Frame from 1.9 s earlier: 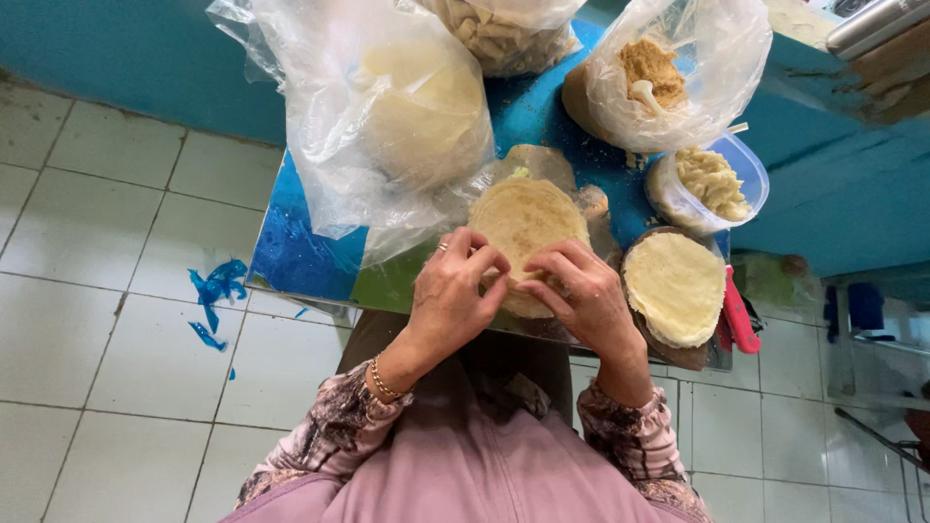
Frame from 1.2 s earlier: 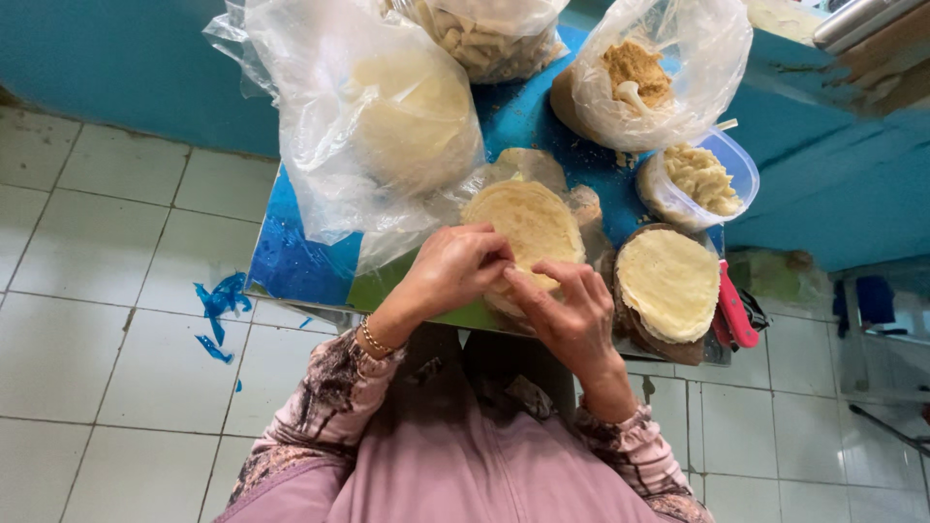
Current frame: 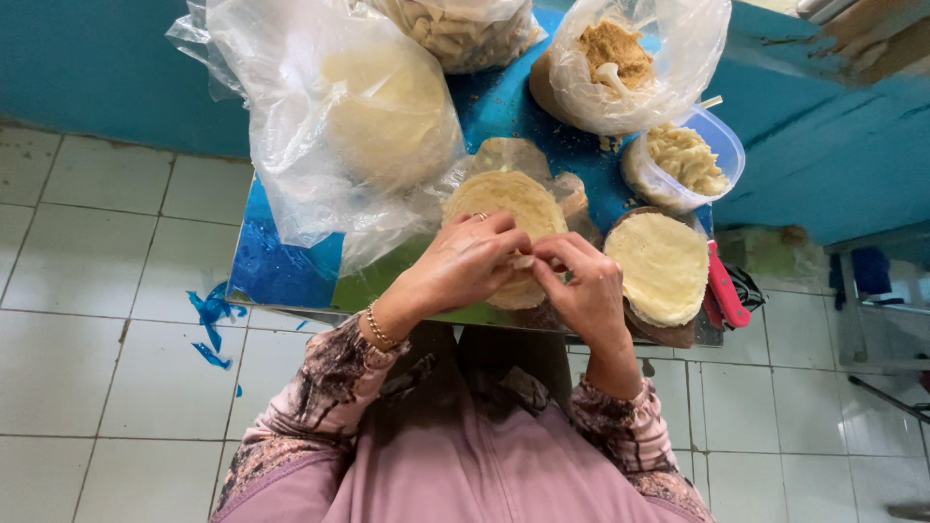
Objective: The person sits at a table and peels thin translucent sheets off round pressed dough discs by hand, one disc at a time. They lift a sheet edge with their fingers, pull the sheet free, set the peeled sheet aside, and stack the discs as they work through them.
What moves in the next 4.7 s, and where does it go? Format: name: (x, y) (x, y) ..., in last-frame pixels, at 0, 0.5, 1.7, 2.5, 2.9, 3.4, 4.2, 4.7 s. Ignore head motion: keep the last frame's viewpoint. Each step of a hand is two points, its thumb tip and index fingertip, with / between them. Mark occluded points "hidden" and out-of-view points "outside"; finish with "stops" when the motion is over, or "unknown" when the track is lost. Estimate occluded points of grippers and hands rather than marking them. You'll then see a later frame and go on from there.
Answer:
thick round disc of layered dough sheets: (504, 221) (506, 218) (512, 220) (506, 213) (500, 224) (497, 223) (532, 206) (541, 239)
left hand: (514, 270)/(519, 255) (517, 258)/(523, 249) (520, 211)/(517, 207) (489, 241)/(500, 225) (478, 215)/(473, 209) (474, 227)/(456, 210) (513, 216)/(512, 194) (525, 242)/(529, 209)
right hand: (535, 261)/(537, 250) (523, 296)/(529, 280) (535, 278)/(540, 270) (506, 248)/(501, 208) (496, 228)/(495, 202) (497, 191)/(504, 182) (523, 225)/(543, 207) (567, 231)/(580, 234)

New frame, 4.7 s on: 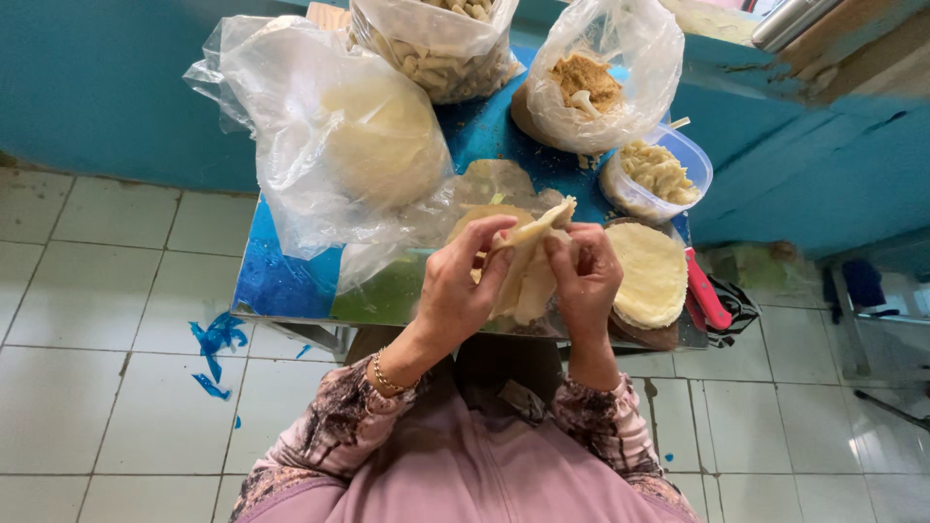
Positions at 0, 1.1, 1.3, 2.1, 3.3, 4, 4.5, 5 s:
thick round disc of layered dough sheets: (526, 247) (539, 228) (527, 239) (526, 232) (487, 202) (480, 229) stops
thin translucent dough sheet: hidden hidden hidden (560, 253) (549, 258) (610, 298) (556, 322) (613, 322)
left hand: (510, 249)/(512, 218) (518, 258)/(526, 224) (502, 244)/(508, 217) (489, 252)/(493, 229) (432, 216)/(433, 196) (497, 241)/(495, 213) (508, 251)/(602, 273) (599, 312)/(621, 292)
right hand: (551, 241)/(564, 244) (525, 252)/(548, 242) (550, 236)/(562, 247) (558, 263)/(570, 230) (579, 254)/(585, 251) (633, 268)/(626, 246) (622, 309)/(635, 287) (668, 319)/(665, 315)

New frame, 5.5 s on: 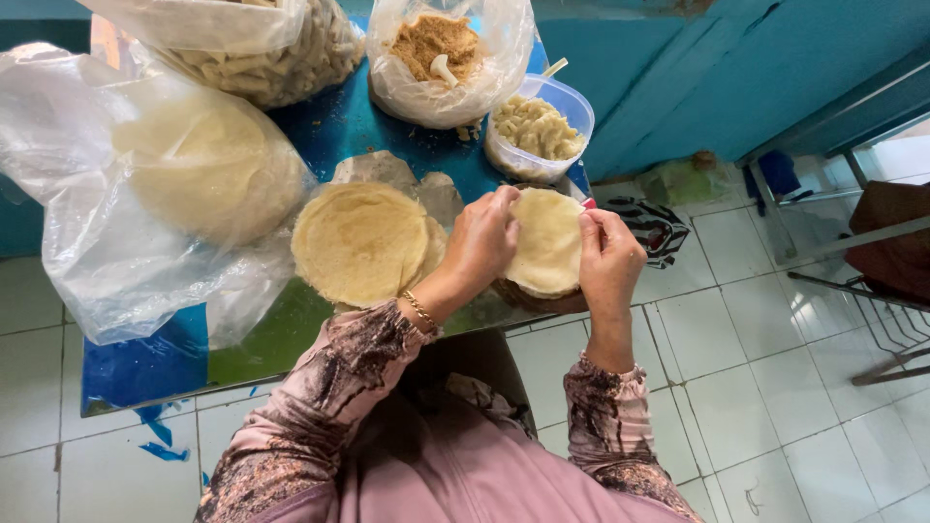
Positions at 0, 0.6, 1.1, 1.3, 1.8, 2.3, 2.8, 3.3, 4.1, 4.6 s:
thin translucent dough sheet: hidden hidden hidden (382, 236) (380, 231) (379, 227) (377, 223) (370, 221) (383, 215) (406, 217)
left hand: (514, 220)/(516, 195) (507, 261)/(512, 251) (391, 294)/(390, 277) (395, 284)/(391, 279) (387, 268)/(382, 264) (382, 258)/(378, 252) (370, 270)/(338, 212) (376, 272)/(333, 212) (374, 272)/(352, 237) (372, 273)/(355, 239)
right hand: (583, 214)/(588, 212) (583, 225)/(601, 209) (436, 295)/(432, 272) (420, 287)/(415, 269) (412, 261)/(412, 253) (394, 264)/(397, 243) (387, 270)/(374, 248) (377, 211)/(378, 201) (339, 235)/(359, 203) (439, 162)/(447, 168)

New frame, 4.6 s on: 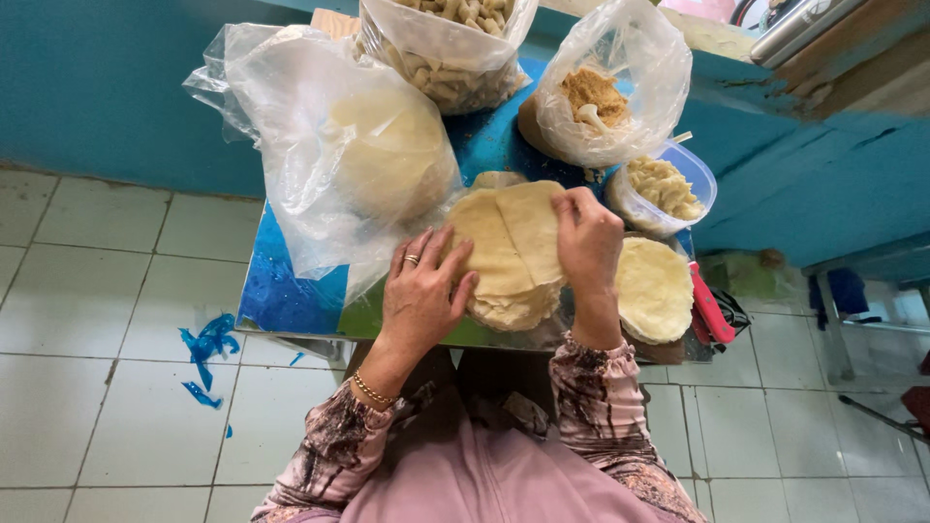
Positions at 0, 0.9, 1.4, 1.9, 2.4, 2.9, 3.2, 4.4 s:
thin translucent dough sheet: (516, 235) (586, 268) (522, 272) (513, 279) (512, 283) (501, 279) (505, 280) (523, 287)
left hand: (474, 276)/(468, 242) (567, 337)/(586, 267) (509, 296)/(508, 292) (496, 292)/(499, 292) (490, 293)/(491, 294) (497, 287)/(491, 278) (498, 293)/(496, 287) (507, 309)/(503, 306)
right hand: (557, 194)/(561, 201) (619, 228)/(619, 211) (542, 240)/(545, 219) (520, 291)/(517, 288) (527, 282)/(524, 282) (513, 296)/(513, 289) (527, 292)/(524, 287) (515, 305)/(530, 290)

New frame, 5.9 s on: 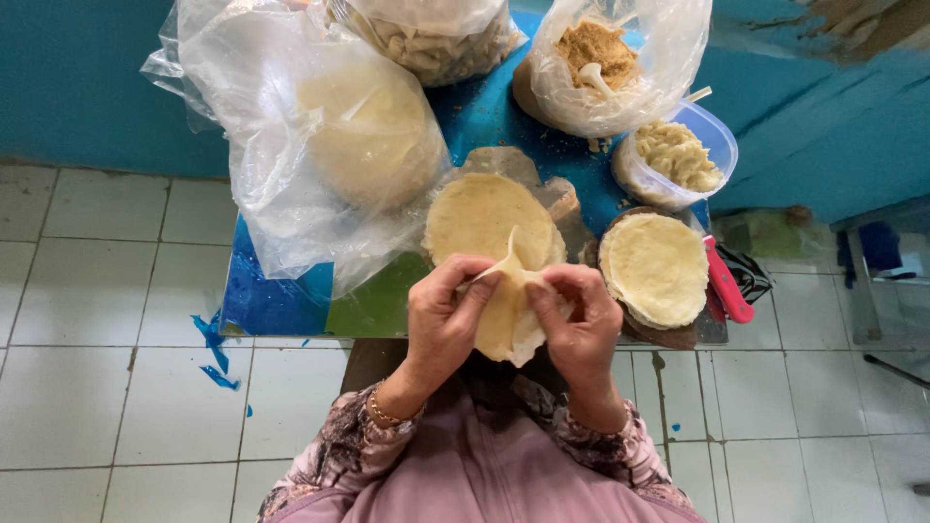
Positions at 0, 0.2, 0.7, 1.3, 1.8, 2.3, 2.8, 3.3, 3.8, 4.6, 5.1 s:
thin translucent dough sheet: (511, 302) (513, 301) (512, 297) (513, 293) (523, 296) (557, 285) (630, 280) (685, 287) (641, 269) (611, 346) (651, 271)
thin translucent dough sheet: hidden hidden hidden hidden hidden (487, 284) (507, 249) (495, 239) stops
left hand: (493, 274)/(495, 270) (501, 284)/(502, 278) (498, 311)/(484, 266) (508, 297)/(509, 291) (516, 308)/(508, 287) (448, 258)/(451, 262) (463, 209)/(462, 220) (465, 219)/(456, 227) (525, 274)/(557, 259) (581, 323)/(596, 307) (622, 251)/(639, 215)
right hand: (532, 286)/(546, 273) (530, 291)/(535, 270) (531, 283)/(540, 278) (530, 310)/(537, 281) (524, 301)/(536, 287) (598, 267)/(597, 262) (693, 261)/(686, 262) (756, 261)/(746, 261) (608, 281)/(606, 271) (644, 342)/(643, 336) (671, 272)/(680, 272)

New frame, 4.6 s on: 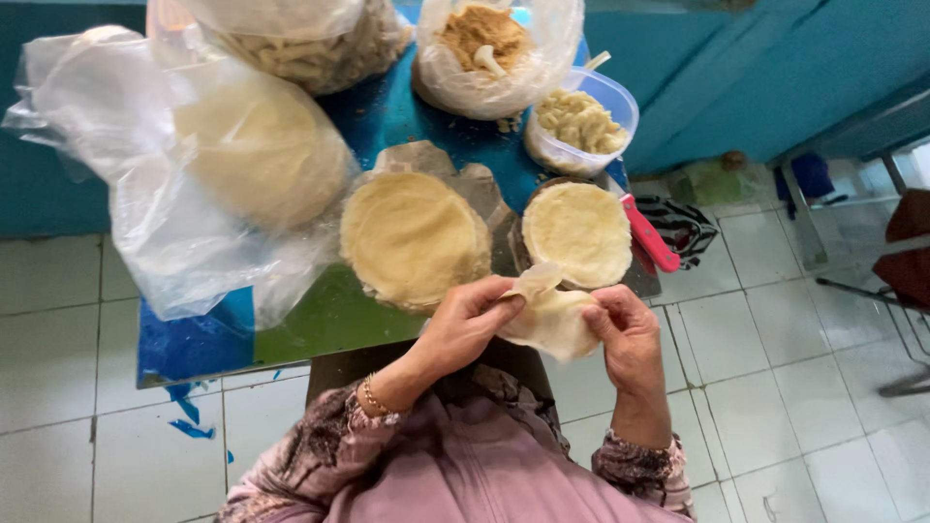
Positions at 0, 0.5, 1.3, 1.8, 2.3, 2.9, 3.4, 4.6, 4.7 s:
thin translucent dough sheet: (552, 315) (580, 236) stops
thin translucent dough sheet: (411, 235) (411, 235) (411, 235) (411, 235) (411, 237) (436, 236) (418, 279) (465, 328) (458, 320)
left hand: (522, 299)/(535, 281) (552, 222)/(561, 184) (546, 251)/(555, 241) (523, 284)/(547, 261) (434, 281)/(431, 266) (436, 240)/(434, 232) (430, 278)/(432, 265) (466, 302)/(464, 290) (461, 294)/(454, 285)
right hand: (589, 305)/(589, 300) (604, 233)/(613, 231) (611, 241)/(631, 238) (639, 240)/(649, 234) (477, 252)/(486, 217) (469, 235)/(467, 226) (468, 253)/(459, 232) (509, 282)/(499, 275) (503, 295)/(497, 280)

